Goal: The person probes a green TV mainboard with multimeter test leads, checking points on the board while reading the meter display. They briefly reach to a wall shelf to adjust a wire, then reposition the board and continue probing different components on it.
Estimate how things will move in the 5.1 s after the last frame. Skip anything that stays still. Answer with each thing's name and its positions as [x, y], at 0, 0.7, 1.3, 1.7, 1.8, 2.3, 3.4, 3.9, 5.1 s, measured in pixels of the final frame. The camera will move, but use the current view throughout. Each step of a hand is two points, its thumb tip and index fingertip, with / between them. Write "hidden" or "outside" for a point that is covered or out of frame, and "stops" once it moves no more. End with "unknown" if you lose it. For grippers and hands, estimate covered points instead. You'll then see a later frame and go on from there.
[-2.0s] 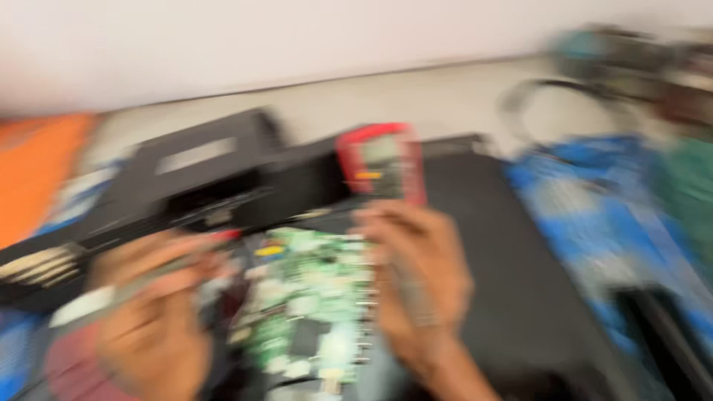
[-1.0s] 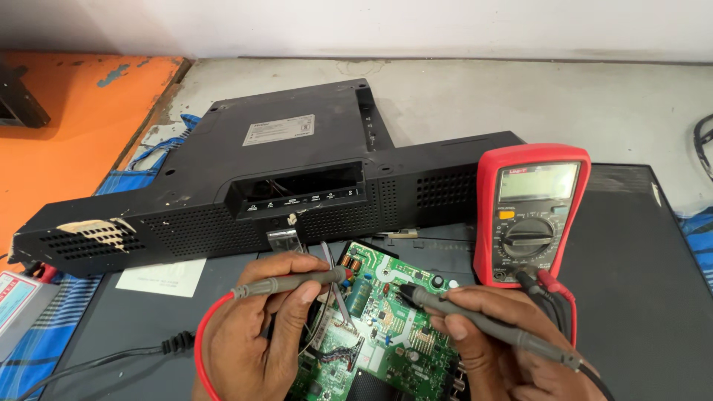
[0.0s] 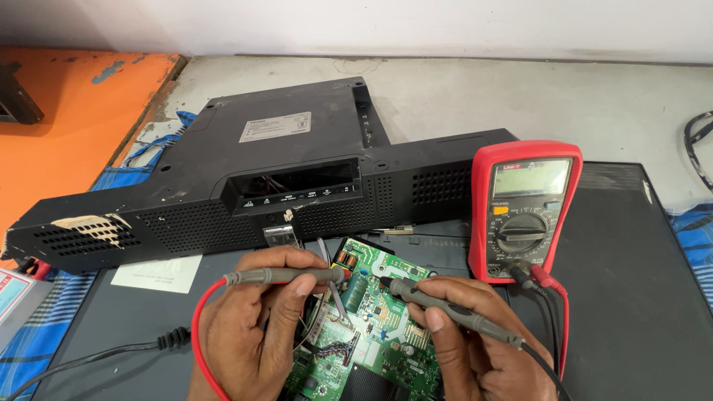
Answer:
red multimeter probe: [285, 275] [288, 274] [294, 267] [292, 261] [296, 259] [291, 248] [313, 227] [318, 231] [331, 217]
black multimeter probe: [451, 311] [429, 304] [437, 299] [440, 297] [440, 296] [444, 294] [443, 292] [440, 289] [445, 269]
left hand: [303, 282]/[308, 268] [299, 271]/[304, 263] [308, 274]/[312, 264] [313, 265]/[315, 254] [313, 264]/[316, 254] [310, 252]/[306, 236] [335, 235]/[325, 216] [337, 237]/[327, 220] [351, 221]/[342, 207]
right hand: [439, 309]/[431, 288] [417, 303]/[411, 281] [425, 300]/[414, 285] [428, 299]/[416, 282] [429, 297]/[416, 279] [427, 297]/[419, 271] [428, 297]/[418, 268] [427, 289]/[417, 266] [429, 273]/[420, 256]

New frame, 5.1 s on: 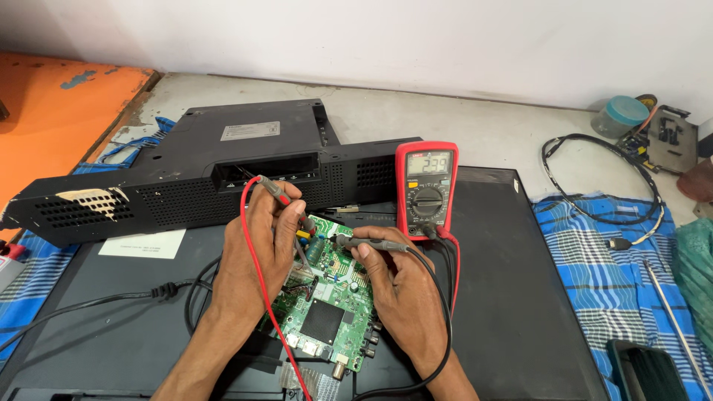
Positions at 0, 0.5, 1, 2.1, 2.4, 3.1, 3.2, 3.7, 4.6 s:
red multimeter probe: [285, 202] [286, 200] [286, 198] [284, 205] [281, 212] [288, 238] [289, 234] [331, 257] [345, 287]
black multimeter probe: [372, 244] [372, 242] [386, 239] [405, 250] [405, 250] [392, 253] [391, 253] [385, 272] [357, 323]
left hand: [301, 204]/[295, 195] [303, 204]/[296, 195] [304, 203]/[295, 193] [303, 209]/[294, 198] [299, 216]/[294, 205] [301, 241]/[300, 215] [302, 240]/[303, 212] [336, 268]/[346, 237] [340, 309]/[361, 262]
right hand: [359, 246]/[355, 236] [360, 245]/[356, 235] [373, 240]/[366, 227] [398, 246]/[388, 241] [394, 245]/[386, 238] [376, 251]/[377, 241] [375, 253]/[377, 240] [356, 277]/[372, 251] [370, 290]/[357, 271]

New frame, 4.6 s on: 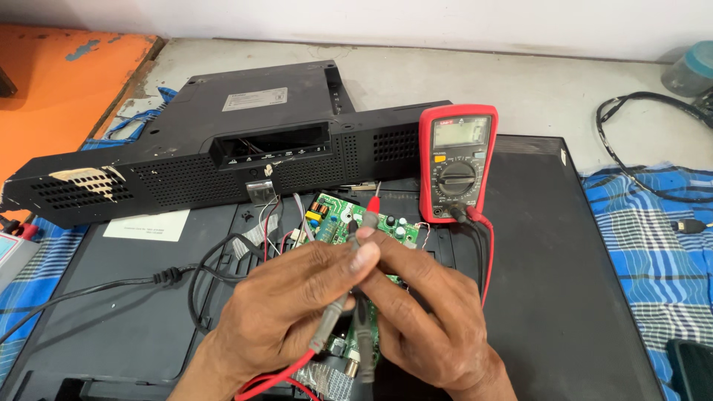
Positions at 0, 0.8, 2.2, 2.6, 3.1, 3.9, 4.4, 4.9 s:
red multimeter probe: [349, 273] [466, 240] [415, 240] [407, 240] [406, 237] [433, 228] [446, 240] [444, 241]
black multimeter probe: [362, 312] [263, 207] [300, 201] [303, 202] [305, 199] [321, 190] [329, 201] [330, 204]
left hand: [345, 294]/[365, 248] [289, 213]/[294, 192] [318, 214]/[316, 187] [318, 211]/[316, 187] [319, 209]/[317, 186] [331, 205]/[330, 181] [340, 215]/[339, 188] [341, 218]/[341, 194]
right hand: [379, 275]/[361, 257] [431, 226]/[437, 212] [390, 241]/[398, 232] [386, 241]/[393, 232] [387, 238]/[392, 230] [411, 229]/[417, 221] [420, 238]/[427, 230] [419, 240]/[426, 229]

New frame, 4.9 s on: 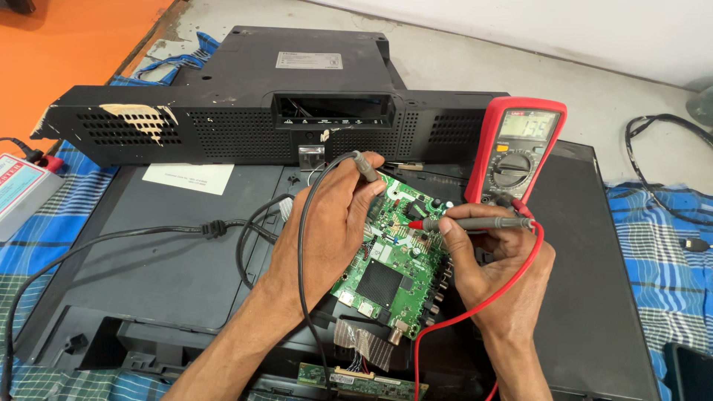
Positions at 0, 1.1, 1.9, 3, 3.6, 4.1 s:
red multimeter probe: [470, 224] [474, 224] [484, 226] [475, 226] [475, 226] [468, 226]

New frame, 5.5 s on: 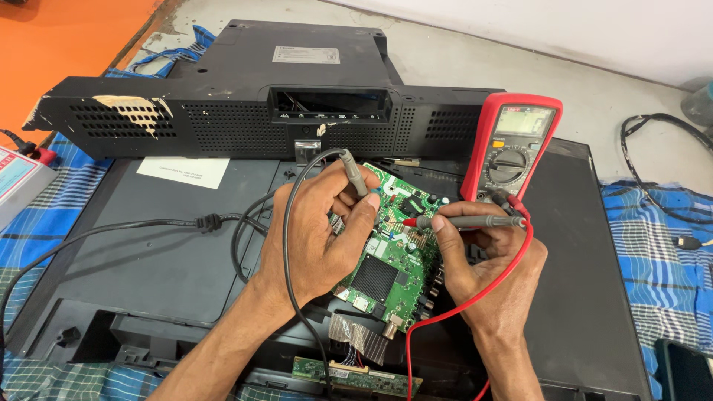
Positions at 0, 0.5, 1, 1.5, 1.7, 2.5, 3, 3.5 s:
red multimeter probe: [465, 222] [464, 222] [501, 230] [490, 228] [477, 226] [460, 223] [458, 225] [453, 225]
black multimeter probe: [355, 175] [351, 181] [337, 190] [345, 186] [351, 182] [350, 171] [353, 172] [357, 176]
left hand: [372, 202]/[374, 189] [369, 201]/[368, 193] [360, 207]/[353, 203] [366, 195]/[365, 187] [372, 191]/[368, 184] [371, 181]/[370, 172] [372, 182]/[369, 169] [371, 187]/[366, 179]
right hand: [438, 217]/[444, 210] [439, 218]/[446, 210] [471, 220]/[480, 214] [463, 221]/[472, 214] [450, 219]/[458, 211] [434, 218]/[444, 211] stops

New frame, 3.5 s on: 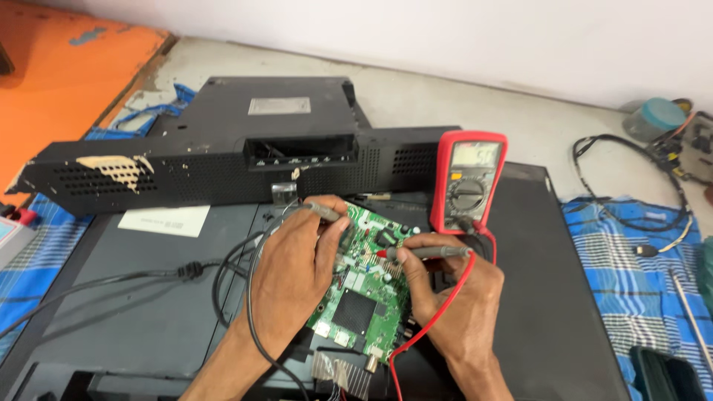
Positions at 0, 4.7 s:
red multimeter probe: [424, 253] [510, 272]
black multimeter probe: [329, 214] [341, 237]

